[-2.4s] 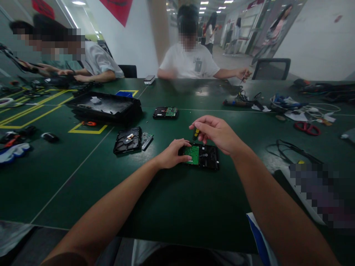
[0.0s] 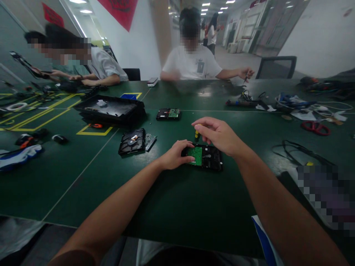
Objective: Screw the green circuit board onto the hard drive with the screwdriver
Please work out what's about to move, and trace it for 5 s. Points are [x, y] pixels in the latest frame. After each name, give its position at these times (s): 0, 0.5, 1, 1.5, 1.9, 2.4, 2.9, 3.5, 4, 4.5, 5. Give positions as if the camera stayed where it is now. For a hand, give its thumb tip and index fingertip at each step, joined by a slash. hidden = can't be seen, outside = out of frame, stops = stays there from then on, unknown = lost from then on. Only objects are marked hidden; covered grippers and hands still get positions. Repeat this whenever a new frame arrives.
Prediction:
right hand: [196, 127]/[194, 128] [199, 124]/[193, 129] [198, 127]/[200, 131] [199, 123]/[195, 129] [201, 123]/[200, 127] [198, 124]/[195, 127] [198, 125]/[198, 127] [195, 130]/[198, 129] [197, 125]/[193, 128] [196, 129]/[199, 130] [198, 124]/[191, 127]

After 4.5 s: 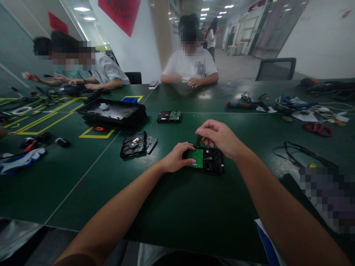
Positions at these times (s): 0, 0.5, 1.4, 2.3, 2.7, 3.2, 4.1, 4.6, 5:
right hand: [196, 130]/[199, 132] [198, 126]/[191, 129] [198, 125]/[193, 127] [195, 127]/[190, 130] [194, 130]/[198, 134] [197, 125]/[193, 129] [201, 124]/[195, 129] [198, 128]/[201, 131] [200, 124]/[194, 128]

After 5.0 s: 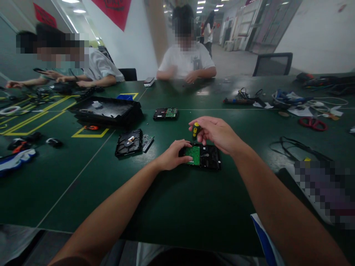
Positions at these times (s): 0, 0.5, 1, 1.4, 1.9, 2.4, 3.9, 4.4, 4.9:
green and yellow screwdriver: [195, 132] [196, 136] [194, 134] [195, 135] [193, 135] [188, 137] [194, 135] [203, 134] [204, 134]
right hand: [196, 120]/[190, 124] [194, 124]/[196, 126] [194, 122]/[190, 127] [193, 124]/[196, 127] [190, 125]/[191, 129] [184, 130]/[184, 132] [191, 121]/[190, 129] [207, 125]/[204, 124] [202, 135]/[204, 121]

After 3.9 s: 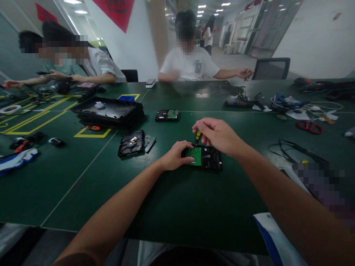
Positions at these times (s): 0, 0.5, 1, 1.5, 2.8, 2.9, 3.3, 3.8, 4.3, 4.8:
green and yellow screwdriver: [197, 137] [205, 136] stops
right hand: [195, 123]/[193, 131] [209, 128]/[207, 126] [205, 137]/[207, 124] [203, 140]/[211, 124] [205, 140]/[213, 124] [205, 141]/[212, 125] [206, 140]/[213, 124] [205, 141]/[212, 124] [204, 142]/[212, 124] [203, 142]/[211, 124]

